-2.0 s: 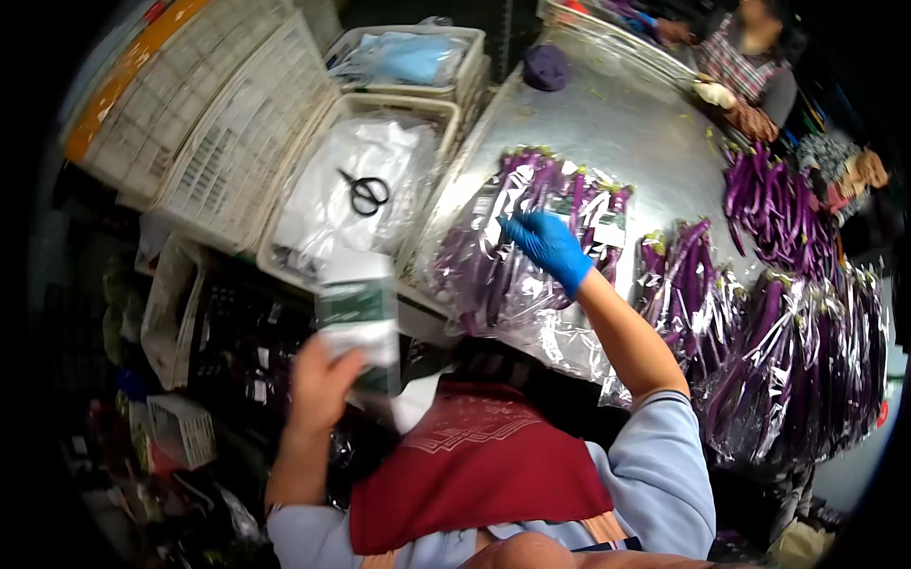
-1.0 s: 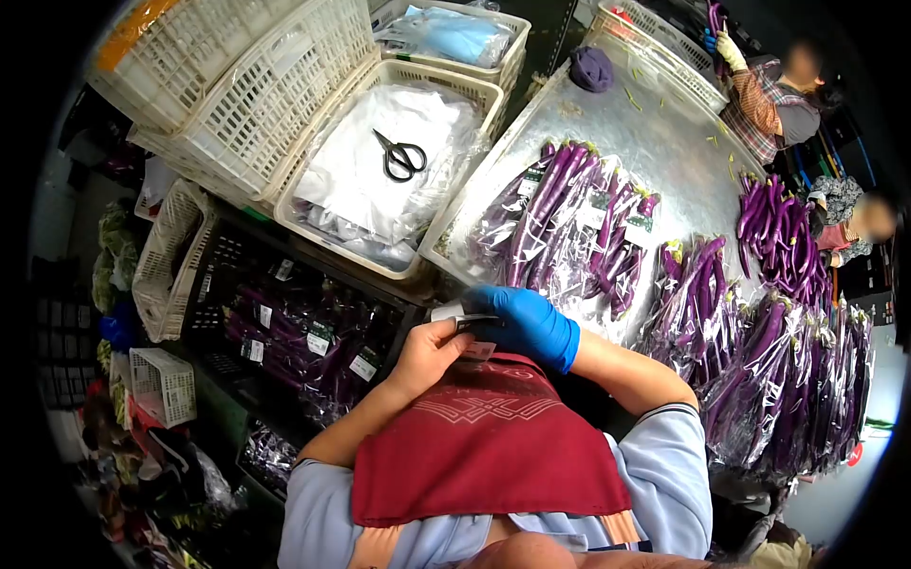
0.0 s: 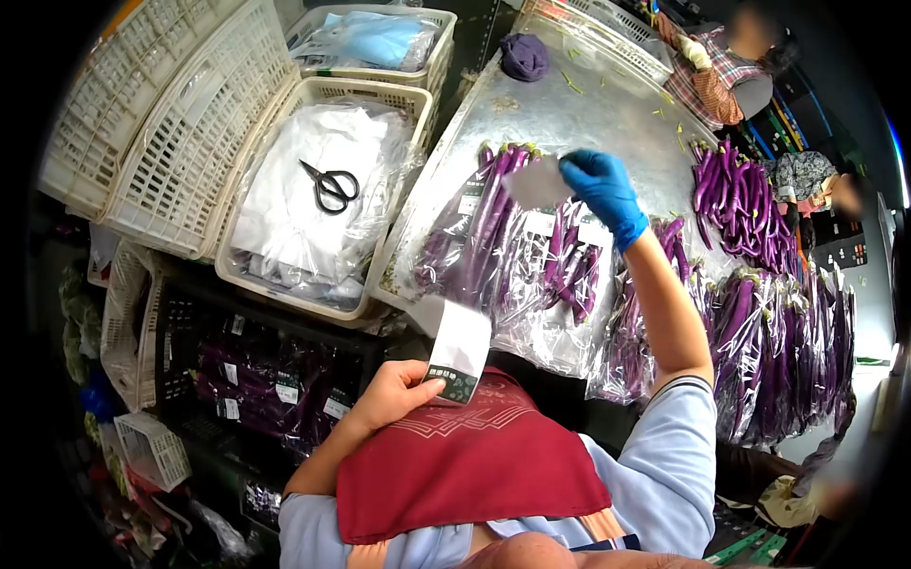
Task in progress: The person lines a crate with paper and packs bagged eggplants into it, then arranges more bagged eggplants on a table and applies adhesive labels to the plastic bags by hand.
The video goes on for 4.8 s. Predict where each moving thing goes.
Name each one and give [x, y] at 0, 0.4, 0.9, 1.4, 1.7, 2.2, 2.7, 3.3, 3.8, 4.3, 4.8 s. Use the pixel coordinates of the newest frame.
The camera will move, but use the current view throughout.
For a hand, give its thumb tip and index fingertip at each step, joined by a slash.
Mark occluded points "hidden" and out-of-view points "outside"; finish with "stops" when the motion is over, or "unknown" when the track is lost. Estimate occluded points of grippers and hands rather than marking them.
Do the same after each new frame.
strip of labels on white backing paper: [458, 353] [455, 356] [461, 334] [446, 352] [470, 374] [524, 384] [547, 372] [530, 383] [537, 387] [548, 386] [548, 386]
clear bag of eggplants: [672, 270] [672, 270] [672, 270] [672, 270] [672, 270] [652, 293] [601, 260] [591, 265] [591, 265] [591, 265] [573, 263]
green and white adhesive label: [537, 182] [507, 193] stops
green and white adhesive label: hidden hidden [464, 363] hidden hidden hidden hidden [531, 378] [658, 219] [603, 238] [586, 235]
left hand: [441, 384]/[449, 379] [439, 378]/[448, 373] [454, 367]/[464, 352] [441, 373]/[442, 376] [465, 382]/[468, 374] [513, 380]/[516, 376] [533, 363]/[538, 354] [517, 373]/[526, 362] [517, 387]/[527, 377] [531, 386]/[542, 374] [535, 383]/[544, 372]
right hand: [559, 170]/[555, 166] [505, 219]/[505, 215] [480, 284]/[476, 283] [462, 378]/[461, 358] [486, 391]/[488, 376] [673, 277]/[685, 274] [642, 265]/[644, 256] [544, 366]/[538, 354] [675, 225]/[675, 223] [588, 285]/[587, 273] [604, 213]/[602, 230]

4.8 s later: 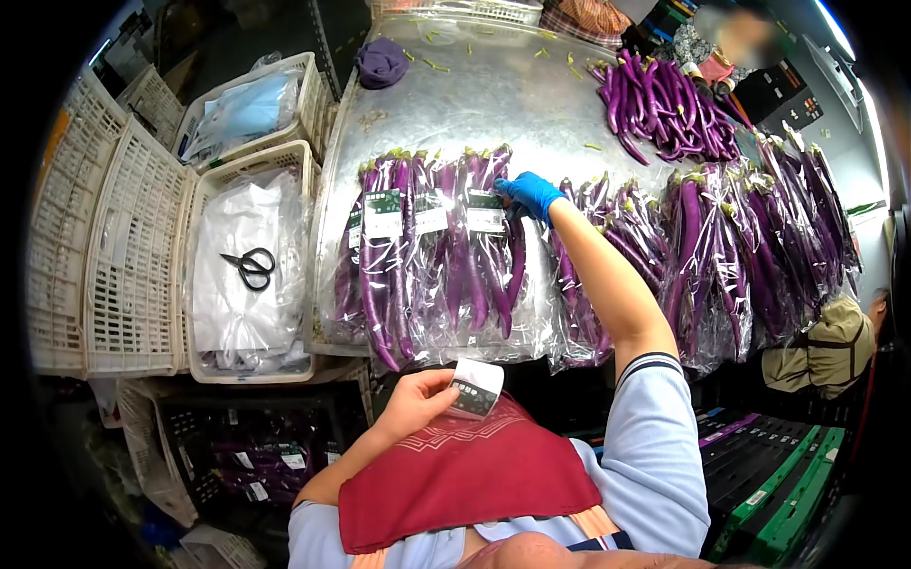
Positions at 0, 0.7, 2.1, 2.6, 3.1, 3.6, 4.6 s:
strip of labels on white backing paper: [474, 388] [484, 375] [524, 367] [542, 442] [441, 422] [166, 283] [249, 256]
left hand: [457, 391]/[466, 375] [473, 371]/[480, 356] [508, 357]/[520, 347] [464, 550]/[483, 560] [388, 435]/[386, 428] unknown
right hand: [492, 182]/[500, 200] [505, 187]/[522, 177] [556, 324]/[523, 333] [610, 462]/[602, 466] [465, 390]/[448, 376] [426, 350]/[404, 328] [499, 242]/[500, 231]

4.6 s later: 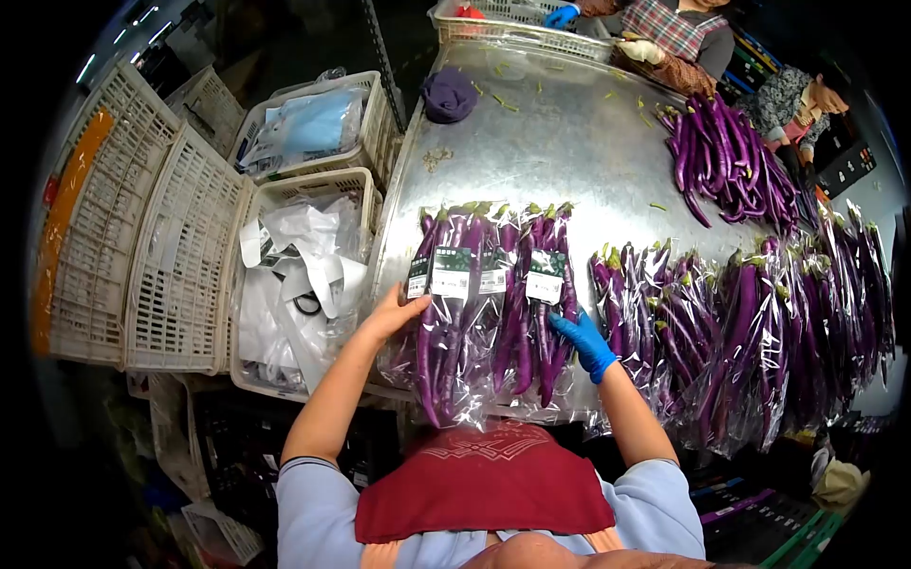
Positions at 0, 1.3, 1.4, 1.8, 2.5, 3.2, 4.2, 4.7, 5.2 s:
clear bag of eggplants: [446, 310] [255, 502] [265, 494] [278, 493] stops
clear bag of eggplants: [538, 306] [244, 469] [255, 461] [278, 456] stops
clear bag of eggplants: hidden [426, 310] [426, 310] [426, 310] [426, 310] [359, 346] [268, 445] [269, 437] [269, 437]
clear bag of eggplants: hidden [475, 315] [475, 315] [475, 315] [480, 310] [480, 296] [263, 397] [320, 484] [326, 488]
green and white adhesive label: [450, 272] [234, 500] [247, 495] [262, 494] stops
green and white adhesive label: [545, 277] [227, 470] [237, 462] [256, 455] stops
left hand: [429, 298]/[410, 283] [256, 503]/[245, 499] [268, 497]/[260, 495] [277, 497]/[274, 504] [280, 384]/[279, 372] [356, 362]/[355, 330] [253, 447]/[260, 445] [310, 496]/[303, 477] [339, 497]/[315, 477]
right hand: [555, 315]/[557, 299] [246, 459]/[236, 449] [253, 452]/[248, 443] [274, 451]/[271, 441] [446, 349]/[441, 336] [490, 305]/[489, 284] [263, 420]/[255, 389] [333, 504]/[329, 491] [402, 409]/[399, 402]

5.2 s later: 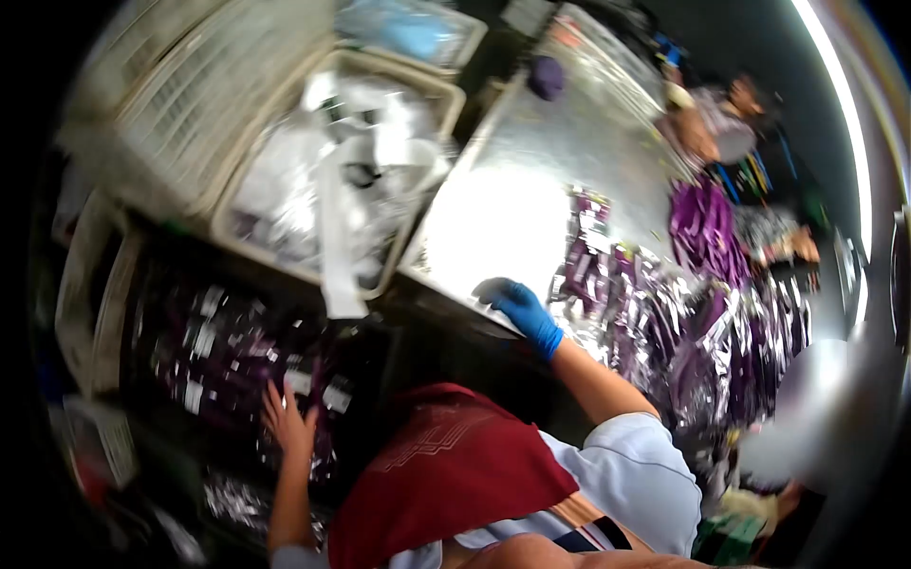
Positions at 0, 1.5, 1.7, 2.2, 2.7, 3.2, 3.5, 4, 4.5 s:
clear bag of eggplants: [585, 249] [331, 412] [333, 408] [373, 409] hidden hidden hidden hidden hidden
clear bag of eggplants: hidden hidden hidden [648, 294] [602, 268] [540, 240] [546, 244] [539, 237] [528, 237]
clear bag of eggplants: [708, 338] [708, 338] [708, 338] [708, 338] [708, 338] [710, 335] [625, 267] [573, 245] [573, 245]
clear bag of eggplants: hidden hidden hidden hidden hidden hidden hidden [675, 340] [593, 278]
left hand: [310, 414]/[287, 382] [329, 436]/[326, 410] [320, 425]/[313, 402] [363, 369]/[362, 354] [585, 272]/[576, 270] [515, 235]/[509, 226] [522, 237]/[515, 233] [521, 236]/[505, 230] [386, 164]/[378, 158]
right hand: [494, 296]/[487, 290] [356, 407]/[351, 401] [347, 393]/[339, 384] [608, 296]/[612, 290] [590, 285]/[594, 268] [706, 325]/[713, 323] [636, 268]/[628, 265] [685, 333]/[709, 317] [610, 260]/[611, 246]

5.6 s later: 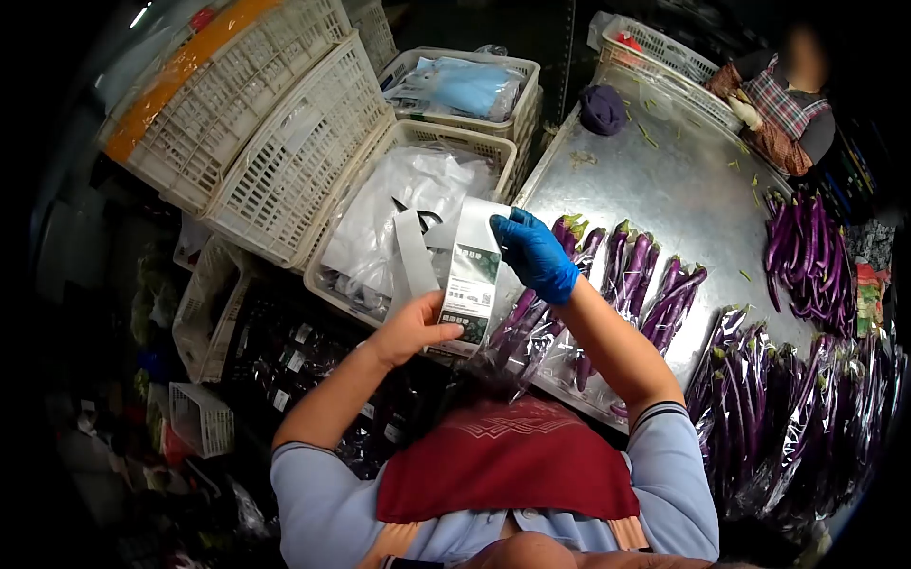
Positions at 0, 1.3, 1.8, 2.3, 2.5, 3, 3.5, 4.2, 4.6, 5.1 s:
strip of labels on white backing paper: [471, 277] [469, 330] [458, 346] [491, 340] [493, 324] [486, 332] [477, 343] [517, 351] [518, 356] [525, 352]
green and white adhesive label: [471, 279] [573, 242] [552, 265] [562, 264] stops
green and white adhesive label: hidden [449, 369] [457, 353] [479, 367] [484, 351] [486, 339] [516, 343] [624, 277] [631, 277] [619, 284]
left hand: [461, 323]/[471, 302] [451, 358]/[459, 352] [459, 347]/[467, 343] [485, 356]/[493, 347] [482, 367]/[489, 357] [490, 352]/[495, 353] [509, 359]/[499, 364] [515, 354]/[516, 357] stops
right hand: [495, 220]/[481, 213] [596, 239]/[593, 237] [543, 298]/[545, 294] [513, 293]/[495, 304] [514, 277]/[510, 279] [503, 349]/[501, 337] [527, 346]/[526, 340] [631, 296]/[635, 294] [635, 298]/[638, 296] [552, 339]/[537, 335]

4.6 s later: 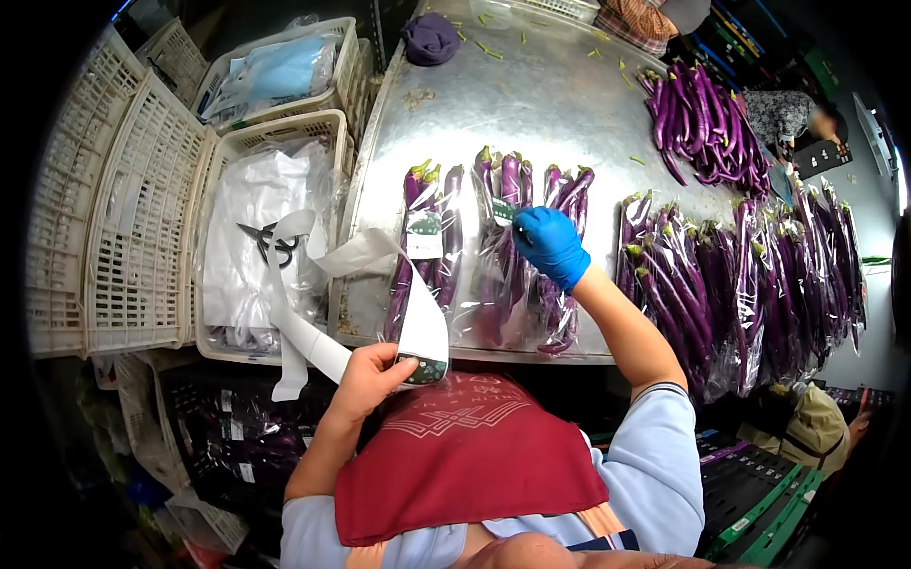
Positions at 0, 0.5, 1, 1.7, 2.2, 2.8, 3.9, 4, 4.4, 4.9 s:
strip of labels on white backing paper: [424, 330] [422, 327] [378, 309] [360, 341] [395, 319] [318, 301] [304, 299] [290, 299] [335, 316] [377, 314]
clear bag of eggplants: [501, 245] [501, 245] [501, 245] [501, 245] [501, 245] [501, 245] [468, 246] [462, 242] [478, 244] [478, 244]
clear bag of eggplants: [561, 259] [561, 259] [561, 259] [561, 259] [561, 259] [574, 254] [506, 240] stops
green and white adhesive label: hidden [419, 368] [384, 334] [394, 365] [589, 189] [572, 232] [506, 210] stops
left hand: [414, 361]/[418, 362] [410, 359]/[418, 355] [393, 370]/[394, 349] [408, 377]/[411, 375] [392, 365]/[398, 350] [316, 305]/[314, 289] [277, 277]/[285, 268] [263, 295]/[266, 287] [306, 304]/[317, 286] [379, 314]/[382, 293]
right hand: [519, 234]/[522, 231] [439, 324]/[423, 321] [384, 268]/[380, 268] [408, 371]/[401, 362] [610, 191]/[611, 189] [586, 262]/[588, 249] [444, 217]/[454, 184] [419, 248]/[420, 213] [664, 309]/[690, 283] [715, 281]/[717, 263]

